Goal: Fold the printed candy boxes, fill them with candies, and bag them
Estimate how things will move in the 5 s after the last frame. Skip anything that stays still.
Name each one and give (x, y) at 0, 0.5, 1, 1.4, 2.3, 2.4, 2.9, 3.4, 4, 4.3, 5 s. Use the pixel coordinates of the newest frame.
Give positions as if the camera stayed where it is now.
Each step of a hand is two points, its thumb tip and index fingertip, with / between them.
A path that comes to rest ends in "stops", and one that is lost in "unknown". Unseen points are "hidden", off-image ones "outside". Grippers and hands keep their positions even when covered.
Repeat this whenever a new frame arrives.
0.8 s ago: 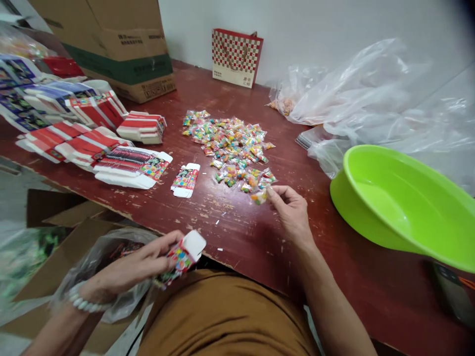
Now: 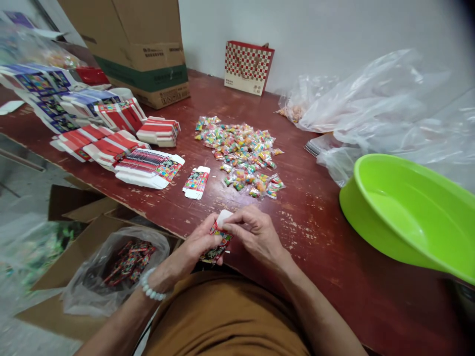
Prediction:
colorful printed candy box: (217, 240) (215, 244) (212, 243) (202, 252) hidden hidden hidden hidden hidden hidden hidden
colorful printed candy box: (196, 182) (196, 182) (196, 182) (196, 182) (195, 179) (193, 178) (221, 229) (220, 229) (220, 241) (218, 246) (217, 246)
left hand: (223, 234)/(231, 225) (222, 215)/(229, 222) (210, 206)/(234, 208) (209, 223)/(218, 218) (194, 182)/(184, 186) (191, 179)/(181, 186) (218, 237)/(231, 237) (230, 250)/(239, 230) (233, 262)/(229, 268) (230, 266)/(225, 280) (233, 264)/(229, 264)
right hand: (227, 223)/(225, 228) (224, 223)/(223, 224) (219, 221)/(222, 227) (205, 248)/(203, 239) (226, 227)/(224, 220) (226, 226)/(224, 219) (229, 209)/(227, 206) (221, 229)/(220, 205) (229, 236)/(225, 233) (232, 244)/(225, 241) (227, 236)/(230, 237)

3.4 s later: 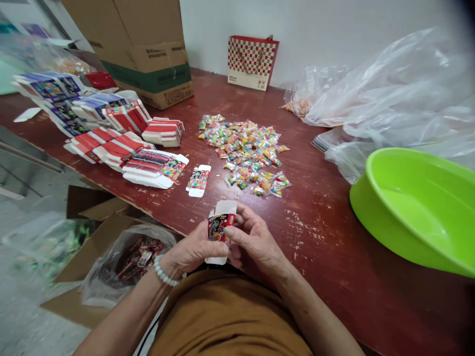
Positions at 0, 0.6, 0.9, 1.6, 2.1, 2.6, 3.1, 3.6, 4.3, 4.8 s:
colorful printed candy box: (220, 229) (222, 241) (220, 246) (219, 246) (226, 233) (227, 230) (225, 246) (217, 251) (219, 253) (226, 253)
left hand: (232, 250)/(241, 230) (235, 263)/(231, 268) (232, 267)/(227, 280) (235, 265)/(232, 264) (233, 231)/(222, 215) (226, 230)/(218, 208) (227, 232)/(222, 225) (218, 218)/(236, 223) (220, 223)/(241, 229) (228, 238)/(231, 229)
right hand: (223, 229)/(222, 205) (232, 236)/(227, 233) (235, 244)/(227, 241) (229, 236)/(233, 237) (232, 220)/(233, 224) (233, 223)/(233, 209) (230, 225)/(233, 221) (225, 232)/(227, 233) (225, 234)/(227, 239) (258, 193)/(258, 182)

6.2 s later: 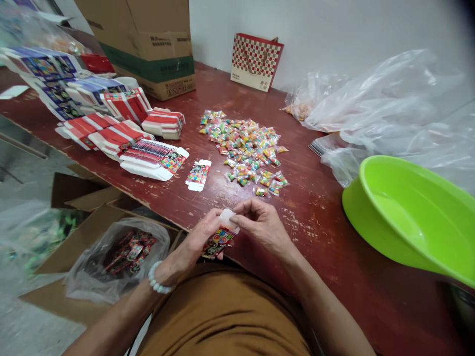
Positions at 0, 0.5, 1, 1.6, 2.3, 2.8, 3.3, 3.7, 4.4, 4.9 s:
colorful printed candy box: (219, 239) (218, 242) (217, 242) (207, 245) hidden hidden hidden hidden hidden hidden
colorful printed candy box: (198, 174) (198, 174) (198, 174) (198, 174) (198, 174) (193, 170) (212, 224) (219, 217) (222, 239) (219, 226)
left hand: (225, 220)/(231, 223) (225, 217)/(230, 217) (213, 204)/(236, 205) (220, 218)/(233, 212) (170, 195)/(165, 186) (191, 179)/(185, 180) (212, 223)/(229, 230) (229, 233)/(236, 223) (227, 226)/(231, 257) (235, 243)/(232, 243)
right hand: (229, 218)/(233, 214) (226, 224)/(226, 216) (223, 224)/(227, 227) (217, 238)/(217, 232) (223, 225)/(224, 218) (224, 220)/(224, 216) (223, 199)/(221, 193) (217, 218)/(226, 186) (233, 229)/(233, 231) (228, 224)/(234, 210)

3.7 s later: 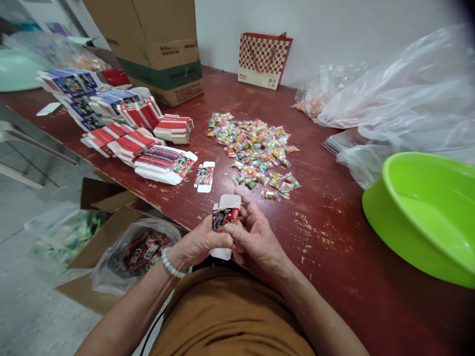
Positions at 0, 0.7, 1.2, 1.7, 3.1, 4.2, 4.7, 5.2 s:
colorful printed candy box: (225, 223) (229, 246) (226, 231) (234, 223) (229, 243) (224, 264) (191, 255) (222, 239)
small wrapped candy packet: (270, 195) (270, 195) (270, 195) (270, 195) (270, 195) (266, 193) (253, 203) (234, 219)
left hand: (235, 241)/(243, 229) (233, 233)/(238, 264) (242, 250)/(239, 249) (239, 225)/(223, 206) (231, 215)/(246, 232) (223, 253)/(227, 249) (202, 257)/(212, 242) (232, 243)/(236, 226)
right hand: (223, 225)/(233, 190) (240, 235)/(240, 237) (235, 229)/(241, 215) (242, 215)/(242, 205) (238, 222)/(239, 223) (264, 196)/(260, 185) (255, 199)/(259, 203) (232, 210)/(241, 213)

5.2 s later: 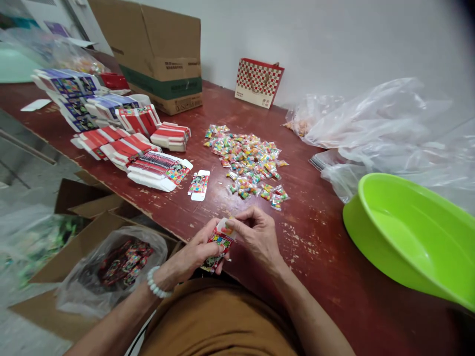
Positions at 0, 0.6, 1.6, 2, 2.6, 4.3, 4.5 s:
colorful printed candy box: (217, 247) (215, 246) (207, 252) (185, 243) hidden hidden hidden
colorful printed candy box: (199, 185) (199, 185) (199, 185) (199, 185) (198, 185) (223, 239) (222, 249)
left hand: (226, 252)/(230, 235) (220, 222)/(228, 227) (214, 218)/(231, 218) (176, 219)/(189, 215) (202, 188)/(190, 185) (224, 244)/(236, 261) unknown
right hand: (228, 219)/(235, 222) (227, 227)/(230, 217) (216, 237)/(216, 240) (200, 269)/(214, 216) (219, 237)/(220, 222) (230, 234)/(228, 229) (234, 241)/(232, 241)

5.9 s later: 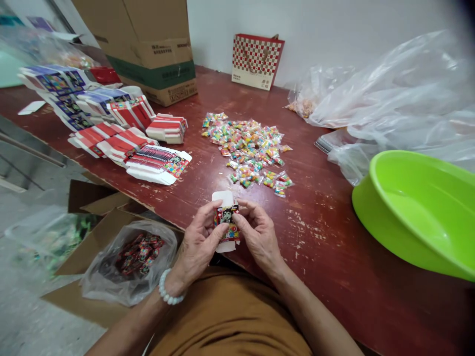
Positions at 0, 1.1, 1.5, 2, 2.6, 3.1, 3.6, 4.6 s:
colorful printed candy box: (226, 222) (223, 234) (225, 238) (226, 240) (225, 242) (230, 236) (225, 239) (212, 246)
small wrapped candy packet: hidden hidden hidden hidden hidden (273, 182) (265, 202) hidden
left hand: (229, 224)/(222, 203) (224, 211)/(236, 218) (228, 215)/(236, 220) (223, 211)/(243, 220) (225, 215)/(240, 214) (237, 225)/(237, 217) unknown
right hand: (234, 216)/(235, 204) (231, 219)/(241, 209) (232, 218)/(235, 209) (229, 222)/(229, 222) (229, 225)/(231, 231) (264, 196)/(264, 181) (266, 198)/(265, 193) (222, 231)/(216, 235)

